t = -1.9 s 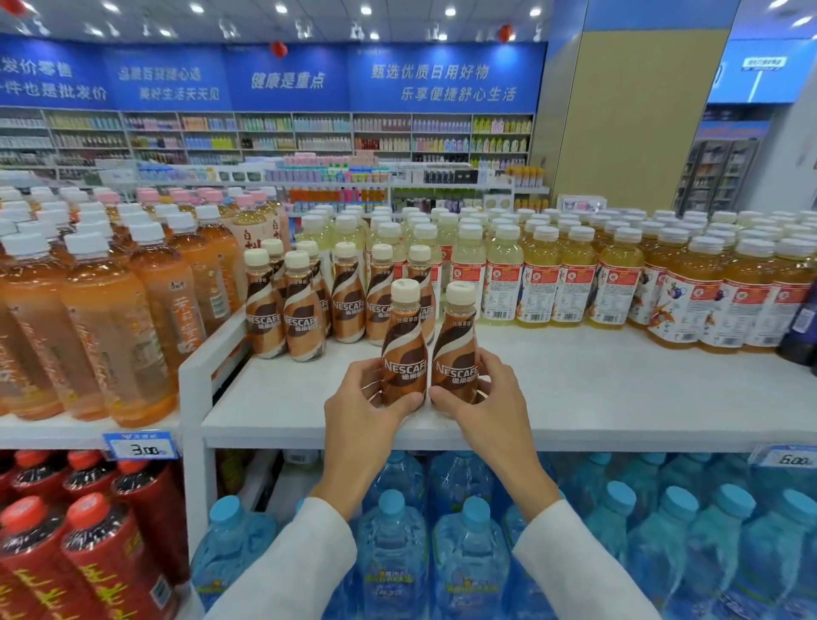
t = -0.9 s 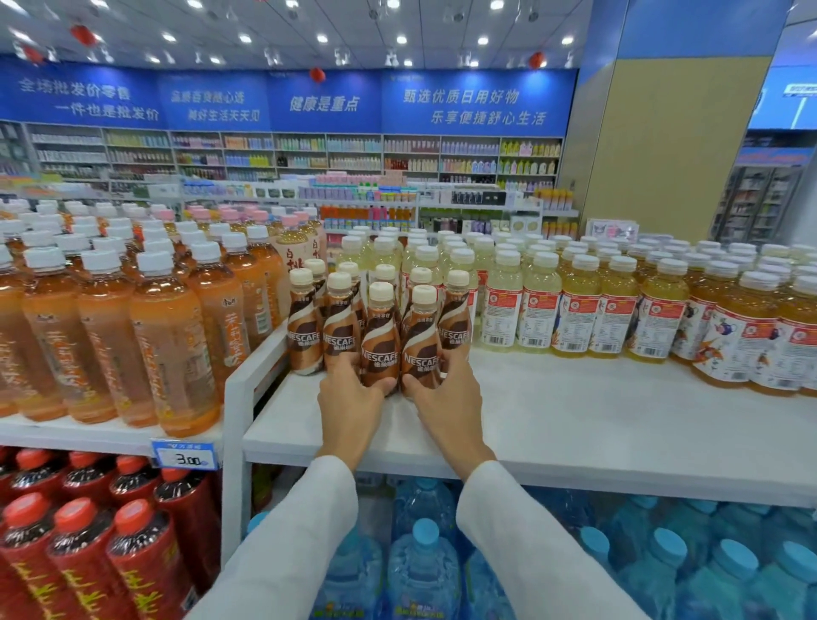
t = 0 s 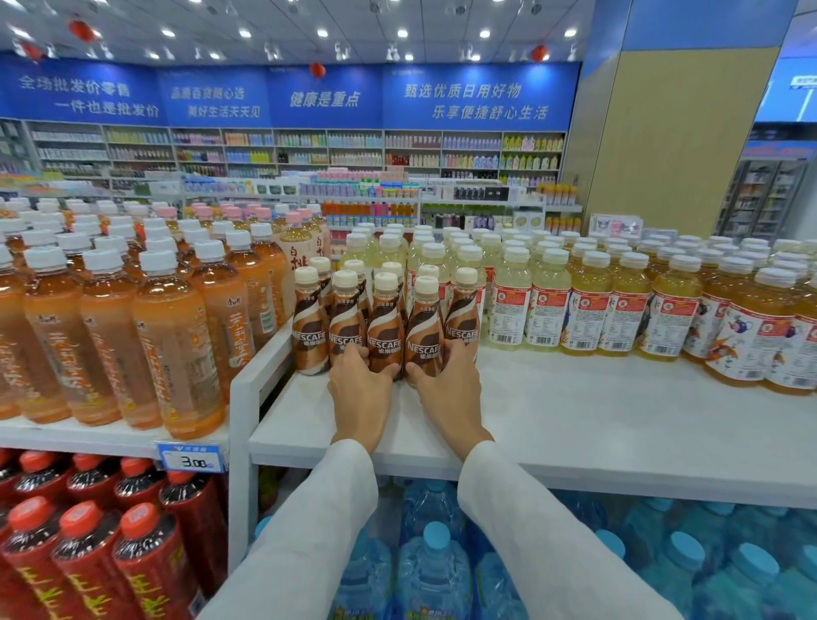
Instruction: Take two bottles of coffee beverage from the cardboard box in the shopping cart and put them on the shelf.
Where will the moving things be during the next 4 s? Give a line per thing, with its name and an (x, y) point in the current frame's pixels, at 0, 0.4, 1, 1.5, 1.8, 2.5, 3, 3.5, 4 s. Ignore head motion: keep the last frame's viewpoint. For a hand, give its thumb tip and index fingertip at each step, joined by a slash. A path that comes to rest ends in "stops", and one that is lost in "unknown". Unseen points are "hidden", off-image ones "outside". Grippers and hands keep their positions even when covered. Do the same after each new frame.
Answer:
left hand: (396, 362)/(370, 351) (396, 361)/(368, 349) (398, 369)/(371, 355) (319, 547)/(291, 524) outside outside outside outside unknown
right hand: (409, 362)/(439, 340) (409, 360)/(439, 339) (413, 377)/(439, 352) (357, 547)/(357, 493) outside outside outside outside outside

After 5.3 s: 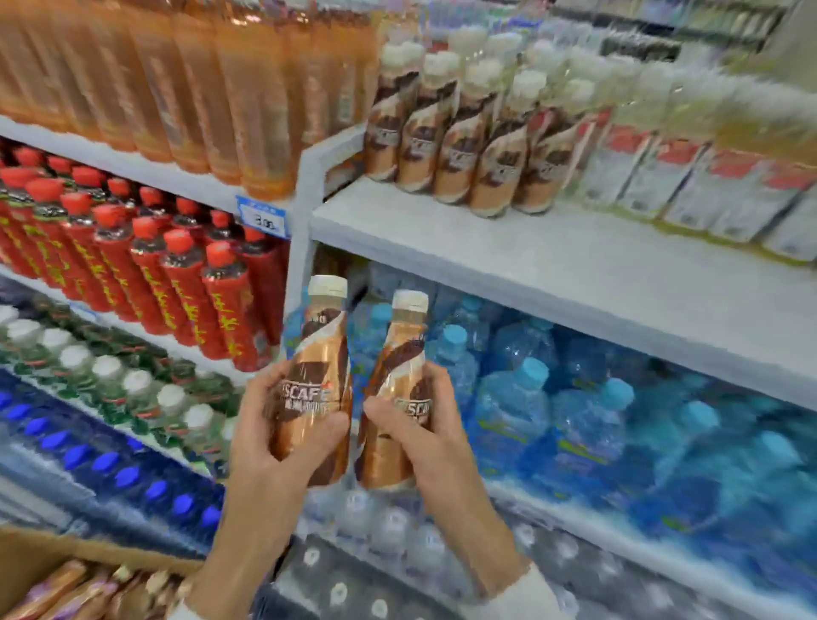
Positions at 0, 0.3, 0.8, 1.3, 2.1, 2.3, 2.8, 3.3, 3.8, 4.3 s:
brown Nescafe coffee bottle: (315, 384) (493, 311) (559, 202) (556, 200) (540, 194) (484, 176) (387, 137) (375, 128) stops
brown Nescafe coffee bottle: (396, 394) (585, 329) (639, 205) (627, 205) (611, 198) (575, 181) (554, 158) stops
left hand: (345, 425)/(306, 372) (526, 358)/(483, 286) (574, 251)/(554, 185) (557, 264)/(535, 209) (536, 250)/(510, 198) (485, 225)/(457, 179) (394, 184)/(367, 153) (381, 177)/(353, 142) (386, 177)/(354, 160) (389, 172)/(357, 160)
right hand: (366, 412)/(392, 375) (530, 330)/(568, 297) (584, 217)/(638, 187) (577, 265)/(622, 226) (553, 260)/(599, 220) (532, 231)/(570, 196) (522, 201)/(556, 176) (523, 199)/(560, 175) stops

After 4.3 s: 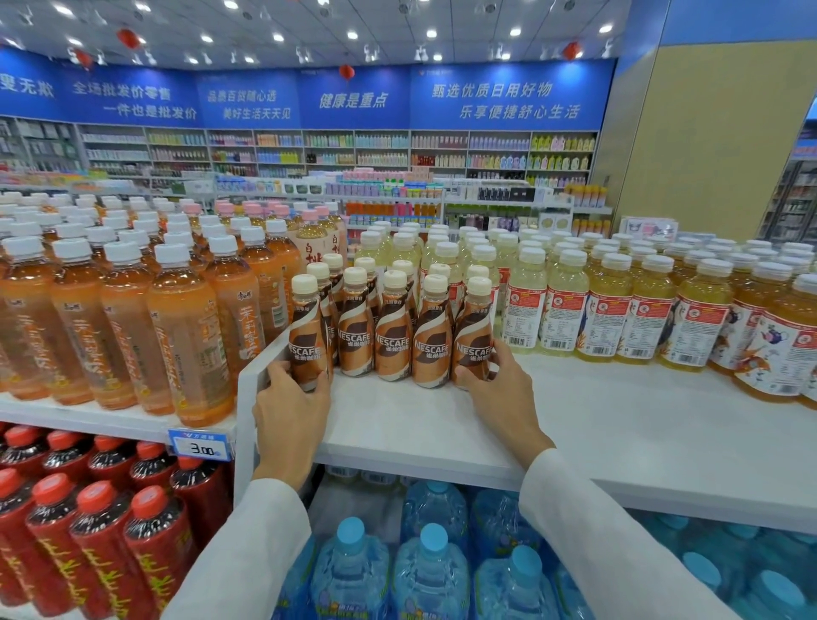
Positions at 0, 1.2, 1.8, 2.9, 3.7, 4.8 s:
left hand: (328, 369)/(294, 362) outside outside outside unknown
right hand: (457, 368)/(483, 336) outside outside outside outside outside

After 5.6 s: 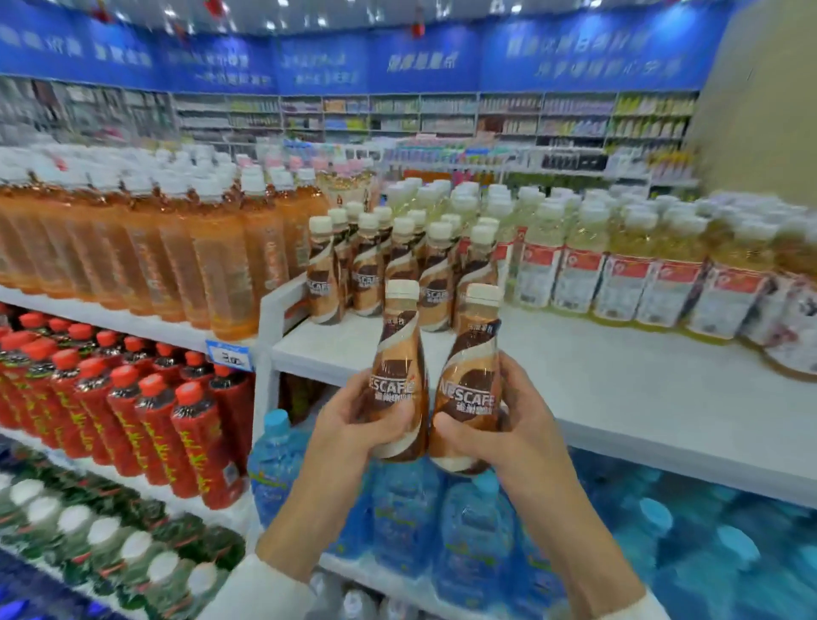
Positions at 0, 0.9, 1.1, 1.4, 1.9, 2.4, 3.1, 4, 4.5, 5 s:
brown Nescafe coffee bottle: (397, 375) (396, 314) (395, 312) (394, 313) (391, 311) (354, 281) (355, 277) (355, 277) (353, 284) (353, 284)
brown Nescafe coffee bottle: (470, 381) (447, 322) (447, 322) (448, 322) (440, 320) (394, 288) stops
left hand: (412, 406)/(407, 377) (412, 360)/(388, 319) (411, 361)/(388, 319) (414, 359)/(382, 320) (408, 354)/(378, 318) (374, 319)/(343, 304) (371, 312)/(341, 294) (371, 313)/(339, 296) (327, 366)/(313, 350) outside
right hand: (431, 423)/(468, 347) (417, 356)/(461, 322) (419, 356)/(457, 325) (430, 360)/(451, 322) (420, 358)/(451, 331) (380, 322)/(407, 301) (379, 315)/(406, 297) (378, 316)/(409, 294) (347, 375)/(363, 343) outside/(149, 616)

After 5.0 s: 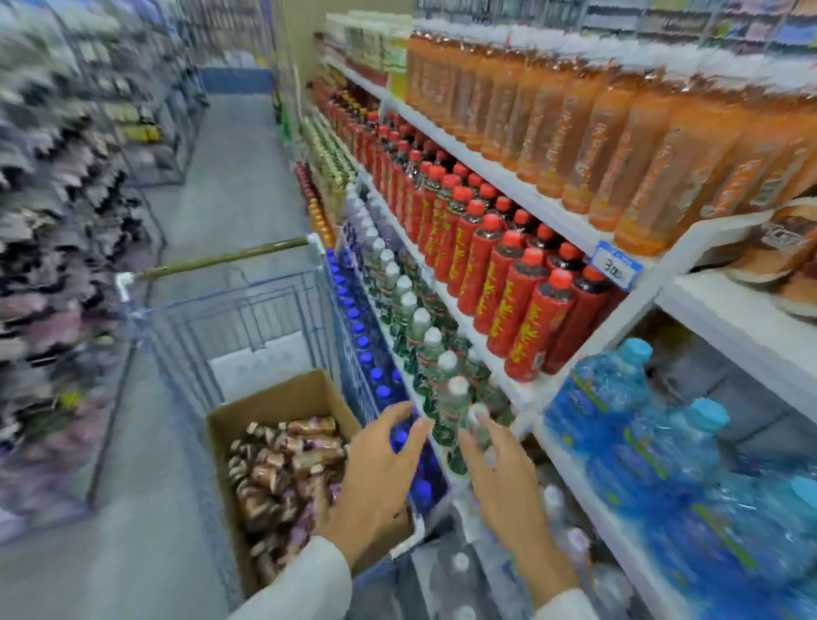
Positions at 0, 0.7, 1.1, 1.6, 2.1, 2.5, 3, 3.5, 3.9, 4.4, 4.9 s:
brown Nescafe coffee bottle: hidden (236, 473) (243, 480) (249, 475) (194, 474) (185, 468) (304, 375) (563, 372) outside outside outside
brown Nescafe coffee bottle: hidden (264, 478) (264, 478) (264, 478) (258, 473) (266, 470) (359, 384) (626, 410) outside outside outside
left hand: (417, 422)/(410, 405) (269, 483)/(265, 479) (262, 477)/(242, 506) (263, 473)/(260, 491) (223, 490)/(218, 503) (212, 487)/(208, 493) (319, 418)/(313, 398) (556, 424)/(555, 388) outside outside outside
right hand: (456, 435)/(467, 414) (338, 469)/(348, 463) (345, 482)/(354, 480) (320, 472)/(325, 473) (256, 468)/(274, 458) (247, 466)/(276, 465) (341, 392)/(370, 389) (599, 430)/(614, 412) outside outside outside

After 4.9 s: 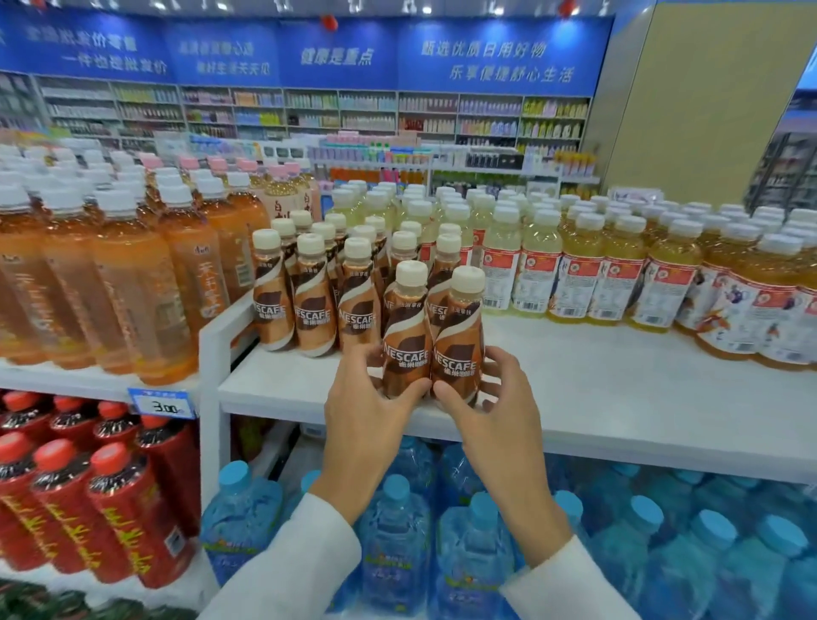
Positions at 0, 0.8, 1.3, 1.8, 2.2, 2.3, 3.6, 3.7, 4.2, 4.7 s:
brown Nescafe coffee bottle: (407, 332) (400, 308) (401, 307) (402, 307) (402, 309) (401, 309) hidden hidden hidden hidden
brown Nescafe coffee bottle: (460, 339) (445, 311) (446, 310) (446, 309) (447, 311) (447, 312) hidden hidden hidden hidden
left hand: (432, 378)/(390, 349) (418, 348)/(380, 336) (418, 346)/(382, 337) (419, 345)/(382, 336) (421, 354)/(388, 336) (414, 361)/(385, 343) outside outside outside outside
right hand: (433, 387)/(475, 348) (426, 350)/(455, 319) (429, 347)/(455, 316) (430, 345)/(457, 314) (435, 362)/(456, 334) (440, 376)/(459, 344) outside outside outside outside

